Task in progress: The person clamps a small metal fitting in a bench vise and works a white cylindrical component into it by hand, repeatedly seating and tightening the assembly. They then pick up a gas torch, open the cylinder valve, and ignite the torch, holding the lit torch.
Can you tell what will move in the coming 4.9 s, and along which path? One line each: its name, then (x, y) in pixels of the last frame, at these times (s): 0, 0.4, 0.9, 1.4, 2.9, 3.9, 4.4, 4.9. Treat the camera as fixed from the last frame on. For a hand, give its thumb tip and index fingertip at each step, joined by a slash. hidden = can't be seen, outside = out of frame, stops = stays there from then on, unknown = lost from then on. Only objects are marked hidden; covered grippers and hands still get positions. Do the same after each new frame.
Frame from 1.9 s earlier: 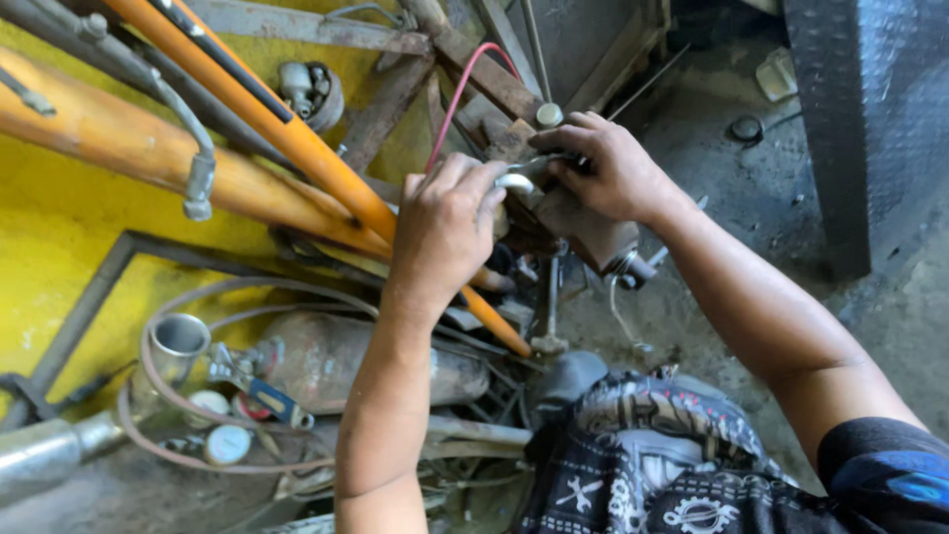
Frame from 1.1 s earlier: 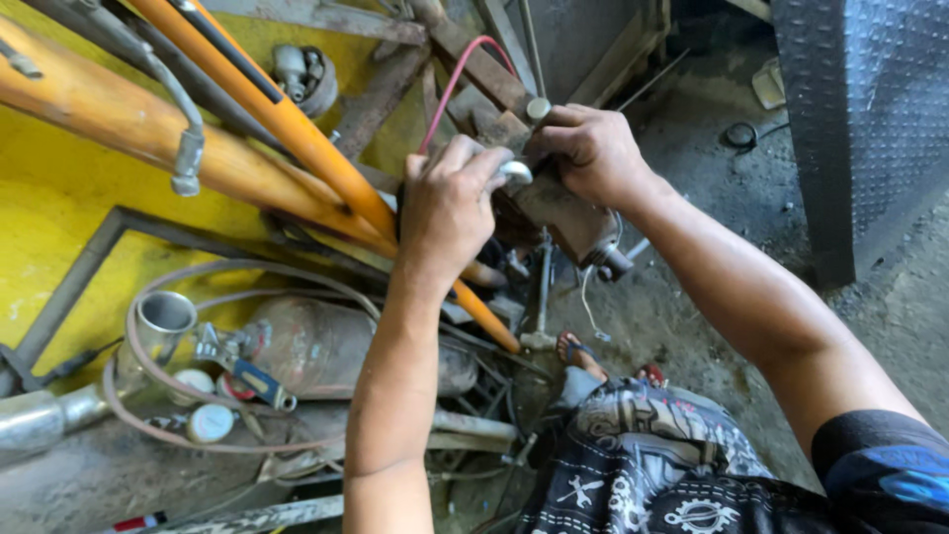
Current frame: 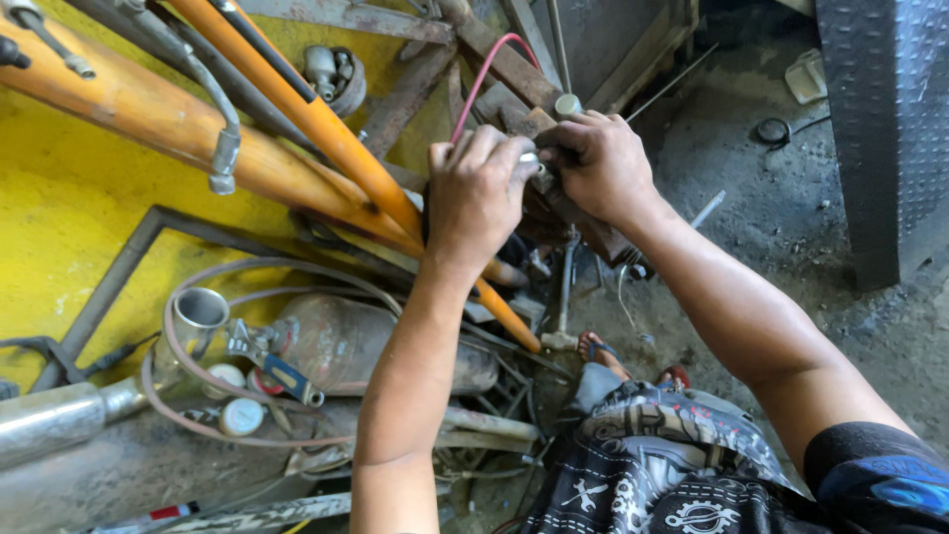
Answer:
silver-white barbed elbow fitting: (526, 159) (534, 164) (531, 165) (510, 169) (502, 165) stops
thin bent metal wire: hidden hidden hidden (520, 155) (521, 151) (520, 149) (520, 150) (559, 139)
left hand: (532, 166)/(530, 147) (544, 172)/(544, 152) (542, 190)/(542, 133) (479, 179)/(448, 136) (464, 179)/(455, 165) (472, 179)/(458, 158) (474, 186)/(454, 153) (472, 240)/(461, 224)
right hand: (543, 158)/(540, 142) (548, 155)/(551, 137) (559, 159)/(553, 132) (537, 187)/(546, 159) (532, 190)/(535, 162) (533, 190)/(537, 162) (534, 192)/(539, 159) (607, 126)/(592, 118)

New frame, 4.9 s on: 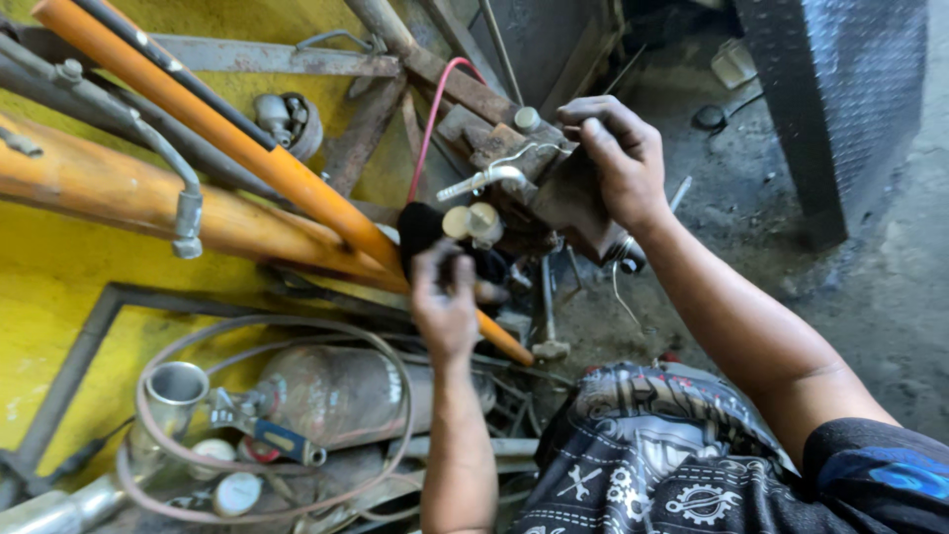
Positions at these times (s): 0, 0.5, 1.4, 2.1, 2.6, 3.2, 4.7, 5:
left hand: (465, 259)/(451, 244) (498, 253)/(488, 241) (542, 242)/(512, 218) (529, 191)/(504, 177) (519, 199)/(501, 181) (527, 191)/(507, 173) (520, 184)/(510, 172) (519, 185)/(510, 171)
right hand: (586, 126)/(568, 121) (617, 170)/(601, 161) (872, 288)/(839, 288) (776, 306)/(747, 298) (621, 230)/(613, 228) (536, 150)/(521, 131) (538, 170)/(538, 156) (546, 189)/(534, 166)

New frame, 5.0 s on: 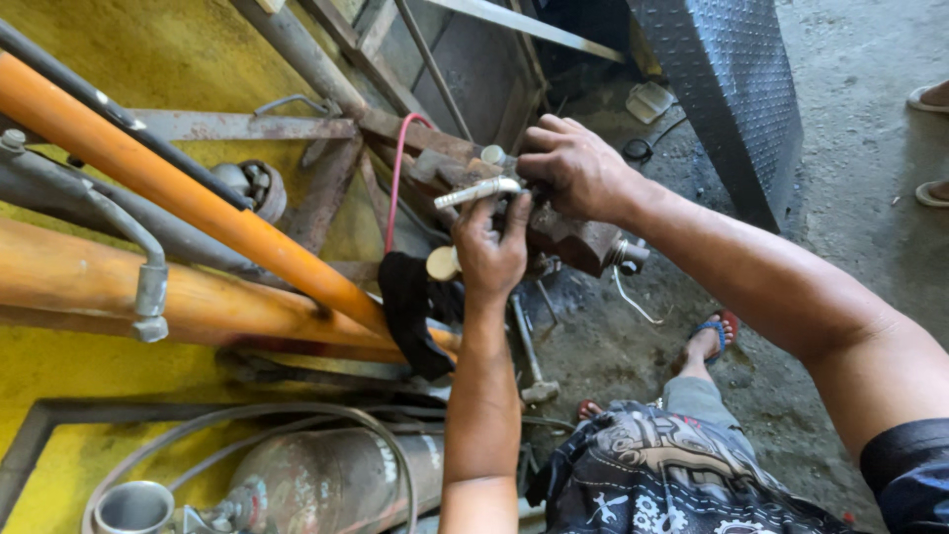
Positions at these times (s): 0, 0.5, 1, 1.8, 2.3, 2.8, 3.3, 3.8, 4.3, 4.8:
silver-white barbed elbow fitting: (485, 188) (483, 185) (481, 189) (455, 200) (467, 187) (476, 186) (484, 186) (469, 189) stops
left hand: (526, 194)/(513, 184) (525, 192)/(510, 178) (527, 194)/(515, 186) (518, 209)/(504, 181) (540, 205)/(513, 182) (499, 200)/(495, 175) (530, 197)/(510, 185) (526, 201)/(513, 185) (525, 197)/(510, 189) (521, 200)/(507, 194)
right hand: (546, 199)/(532, 179) (539, 184)/(516, 159) (518, 183)/(497, 168) (493, 210)/(472, 184) (498, 209)/(509, 186) (442, 214)/(451, 195) (545, 145)/(529, 109) (504, 203)/(505, 174) (503, 187)/(503, 167) (499, 190)/(510, 171)

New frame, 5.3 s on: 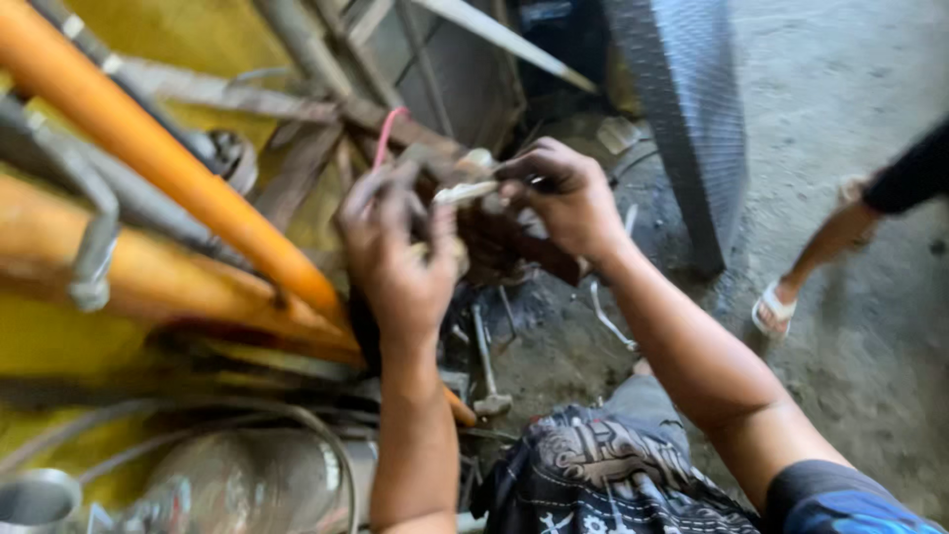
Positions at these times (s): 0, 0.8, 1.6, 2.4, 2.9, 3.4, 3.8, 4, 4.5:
left hand: (442, 214)/(410, 180) (449, 195)/(457, 179) (449, 194)/(453, 195) (456, 201)/(444, 189) (460, 217)/(468, 169) (442, 222)/(442, 175) (480, 202)/(478, 176) (480, 199)/(470, 187) (484, 195)/(479, 165)
right hand: (508, 195)/(501, 176) (489, 200)/(490, 182) (482, 196)/(484, 183) (481, 189)/(479, 175) (497, 214)/(494, 173) (484, 213)/(486, 190) (480, 218)/(487, 191) (477, 224)/(486, 196) (480, 227)/(487, 194)

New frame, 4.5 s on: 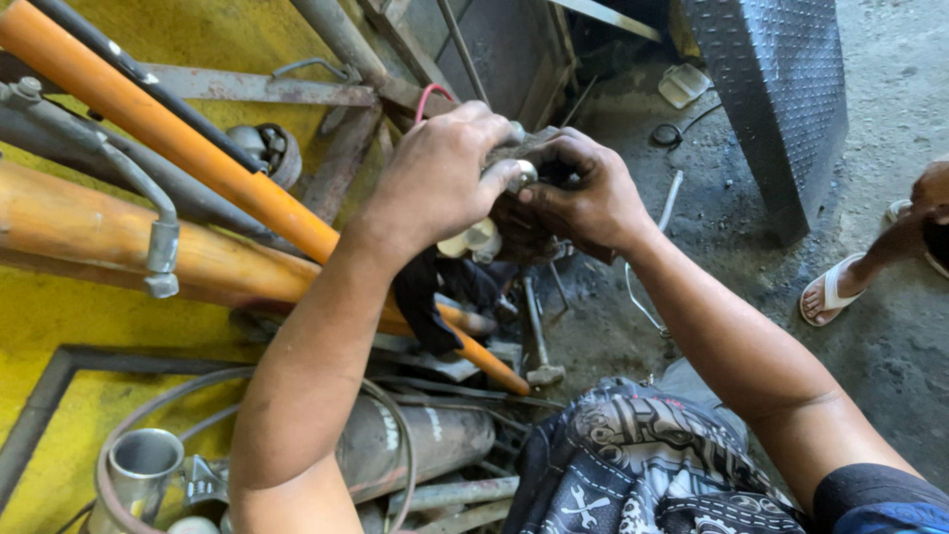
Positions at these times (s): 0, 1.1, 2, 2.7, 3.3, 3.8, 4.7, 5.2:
silver-white barbed elbow fitting: (523, 171) (496, 164) (496, 164) (496, 164) (496, 164) (499, 164) (504, 165) (514, 158)
left hand: (523, 167)/(518, 136) (668, 351)/(672, 335) (588, 337)/(585, 328) (559, 355)/(558, 342) (456, 240)/(458, 233) unknown
right hand: (523, 199)/(529, 165) (693, 324)/(694, 298) (751, 432)/(725, 394) (725, 409)/(721, 391) (616, 234)/(619, 222) (565, 139)/(557, 124) (538, 161)/(527, 152) (532, 169)/(529, 162)

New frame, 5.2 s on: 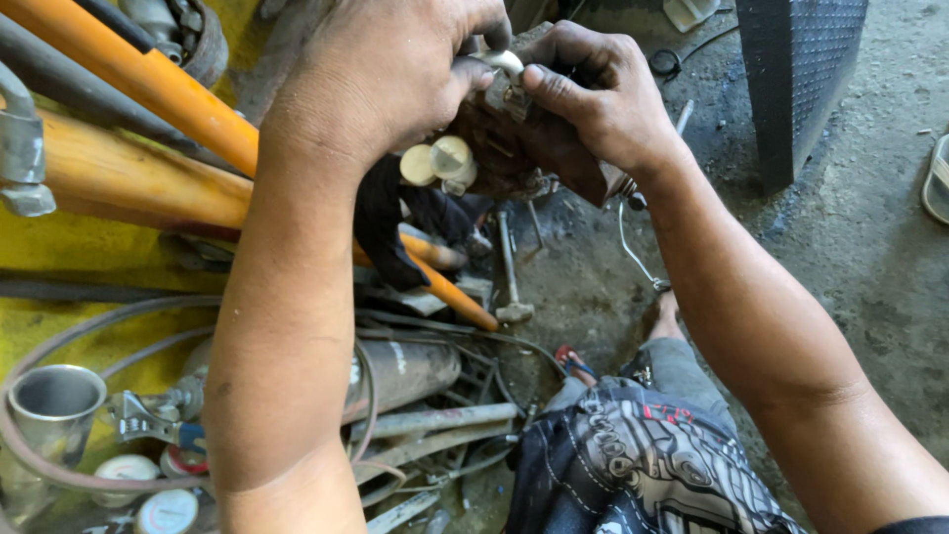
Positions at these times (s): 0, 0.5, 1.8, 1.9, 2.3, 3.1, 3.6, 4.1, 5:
silver-white barbed elbow fitting: (501, 62) (499, 67) (496, 78) (497, 79) (503, 79) (498, 79) (496, 80) (487, 71) (483, 74)
left hand: (498, 75)/(492, 37) (495, 83)/(491, 43) (502, 87)/(506, 54) (502, 84)/(508, 56) (505, 78)/(509, 54) (481, 58)/(500, 48) (494, 84)/(498, 56) (493, 49)/(483, 1) (464, 52)/(472, 24)
right hand: (522, 77)/(520, 69) (530, 76)/(515, 67) (530, 39)/(529, 12) (517, 47)/(516, 24) (509, 79)/(502, 54) (502, 70)/(505, 63) (518, 27)/(537, 48) (499, 93)/(504, 76) (512, 86)/(516, 67)

